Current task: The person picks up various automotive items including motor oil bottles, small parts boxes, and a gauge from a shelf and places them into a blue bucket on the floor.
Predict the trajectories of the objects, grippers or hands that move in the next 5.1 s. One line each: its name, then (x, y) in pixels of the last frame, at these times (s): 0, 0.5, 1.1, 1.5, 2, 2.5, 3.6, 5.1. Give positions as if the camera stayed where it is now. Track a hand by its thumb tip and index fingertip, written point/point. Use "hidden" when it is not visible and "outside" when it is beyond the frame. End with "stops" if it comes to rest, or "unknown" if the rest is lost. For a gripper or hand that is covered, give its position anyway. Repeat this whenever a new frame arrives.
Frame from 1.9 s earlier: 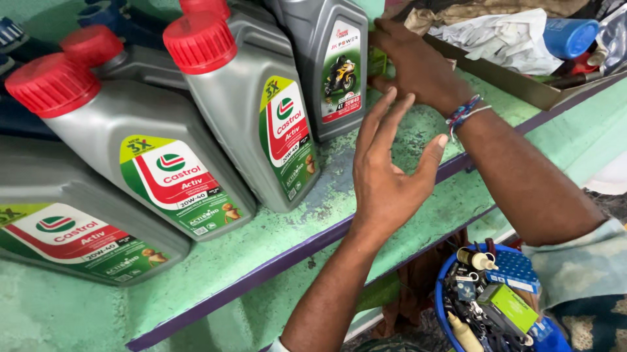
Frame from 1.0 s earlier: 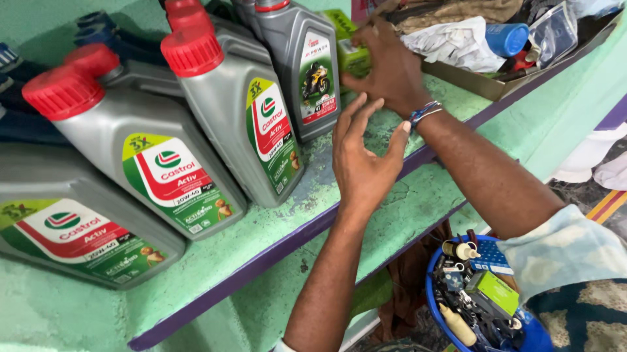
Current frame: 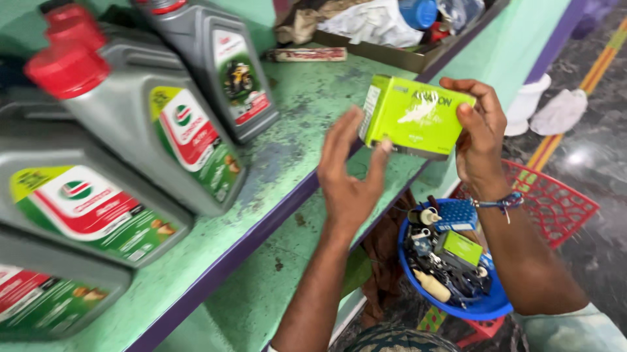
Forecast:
green Amaron box: (415, 117) (465, 183) (493, 225) (489, 273) (483, 276) (494, 279) (499, 276) (499, 276)
grey Castrol oil bottle with red cap: (157, 132) (157, 132) (157, 132) (157, 132) (157, 132) (157, 132) (157, 132) (217, 120)
left hand: (380, 142)/(356, 110) (447, 197)/(428, 162) (482, 247)/(471, 215) (494, 314)/(477, 285) (488, 324)/(476, 303) (471, 304)/(450, 281) (430, 220)/(416, 185) (273, 224)/(164, 213)
right hand: (462, 104)/(458, 83) (499, 193)/(510, 179) (519, 238)/(518, 227) (507, 264)/(507, 265) (490, 280)/(503, 269) (482, 293)/(492, 280) (451, 199)/(436, 187) (252, 163)/(242, 108)

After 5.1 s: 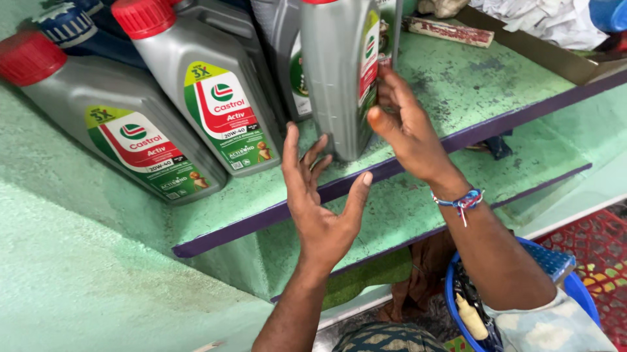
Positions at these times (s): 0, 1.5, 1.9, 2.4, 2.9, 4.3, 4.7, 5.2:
grey Castrol oil bottle with red cap: (341, 73) (564, 240) (547, 287) (518, 332) (499, 333) (517, 349) stops
left hand: (367, 177)/(291, 130) (546, 266)/(540, 223) (528, 304)/(535, 268) outside/(517, 336) (490, 340)/(479, 329) (518, 302)/(516, 269) (506, 236)/(507, 216) (420, 187)/(403, 174)
right hand: (369, 119)/(377, 67) (564, 260)/(610, 221) (539, 300)/(572, 273) (527, 346)/(524, 313) (504, 338)/(496, 321) (536, 302)/(533, 296) (523, 234)/(515, 224) (422, 162)/(416, 144)

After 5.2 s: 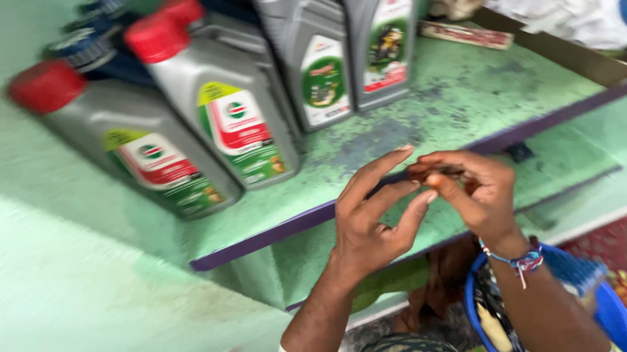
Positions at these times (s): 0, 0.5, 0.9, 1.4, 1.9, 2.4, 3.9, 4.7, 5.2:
grey Castrol oil bottle with red cap: (227, 112) (227, 112) (298, 83) (467, 128) (598, 225) outside (562, 340) (545, 343) (563, 339)
left hand: (433, 199)/(416, 188) (283, 189)/(219, 158) (302, 185)/(246, 144) (433, 244)/(397, 190) (581, 321)/(544, 218) (623, 319)/outside outside/(536, 327) outside/(513, 329) (511, 292)/(514, 277)
right hand: (435, 174)/(428, 157) (283, 168)/(286, 106) (298, 145)/(322, 82) (484, 187)/(493, 148) outside/(605, 235) (616, 291)/outside outside/(588, 339) outside/(576, 339) (596, 336)/(621, 330)

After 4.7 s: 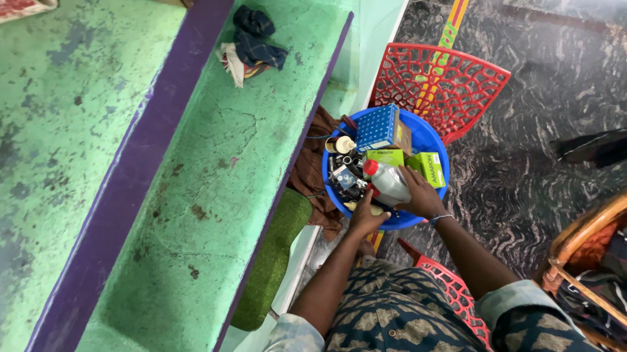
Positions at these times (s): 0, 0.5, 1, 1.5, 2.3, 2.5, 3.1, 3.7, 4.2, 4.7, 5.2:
grey Castrol oil bottle with red cap: (389, 183) (381, 197) stops
grey Castrol oil bottle with red cap: hidden hidden hidden outside outside outside outside outside outside (276, 245) (290, 229)
grey JK Power oil bottle with motorcycle label: outside outside outside outside outside outside outside outside (249, 156) (365, 171) (382, 162)
left hand: (389, 215)/(369, 189) (309, 223)/(301, 209) unknown
right hand: (397, 210)/(399, 165) (399, 169)/(410, 145) (248, 197)/(231, 171) outside outside outside outside outside (304, 187)/(271, 135) (399, 170)/(377, 161) (393, 180)/(398, 147)

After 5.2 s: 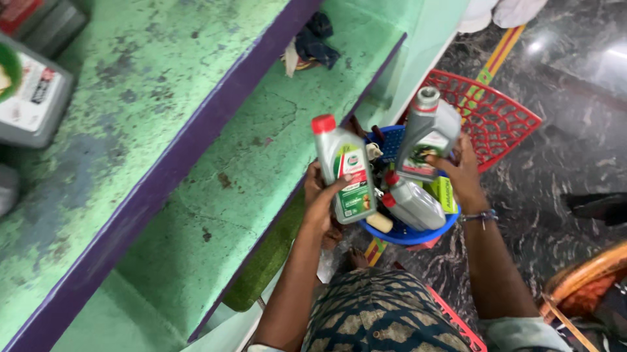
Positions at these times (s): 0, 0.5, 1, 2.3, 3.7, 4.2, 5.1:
grey Castrol oil bottle with red cap: (345, 173) (352, 181) (354, 182) (356, 182) (345, 188) (357, 197) (367, 181)
grey JK Power oil bottle with motorcycle label: (429, 139) (422, 161) (419, 168) (435, 162) (440, 167) stops
left hand: (351, 179)/(332, 162) (355, 184)/(340, 174) (358, 184)/(343, 176) (354, 179)/(346, 176) (353, 196)/(334, 196) (367, 199)/(351, 186) (365, 195)/(351, 187)
right hand: (435, 157)/(443, 133) (426, 178)/(442, 155) (426, 183)/(435, 152) (412, 173)/(421, 139) (343, 236)/(361, 187) (363, 221)/(375, 196) (364, 226)/(377, 204)

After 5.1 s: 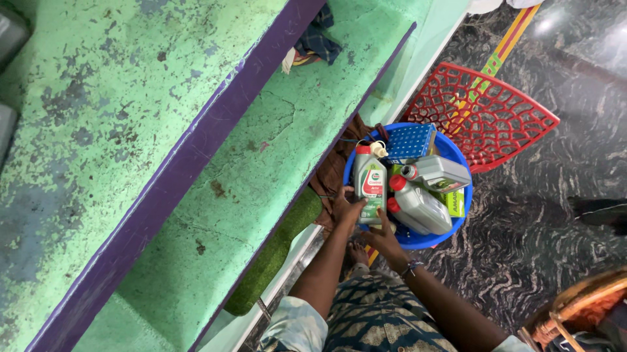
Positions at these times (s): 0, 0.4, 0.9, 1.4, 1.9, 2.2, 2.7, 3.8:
grey Castrol oil bottle with red cap: (370, 186) (373, 184) (366, 231) stops
grey Krystal oil bottle with green label: hidden hidden outside outside outside outside (114, 169) (422, 193)
left hand: (368, 200)/(353, 190) (364, 196)/(350, 187) (322, 197)/(304, 170) unknown
right hand: (366, 234)/(380, 209) (365, 235)/(379, 210) (340, 190)/(344, 149) (8, 301)/outside outside unknown

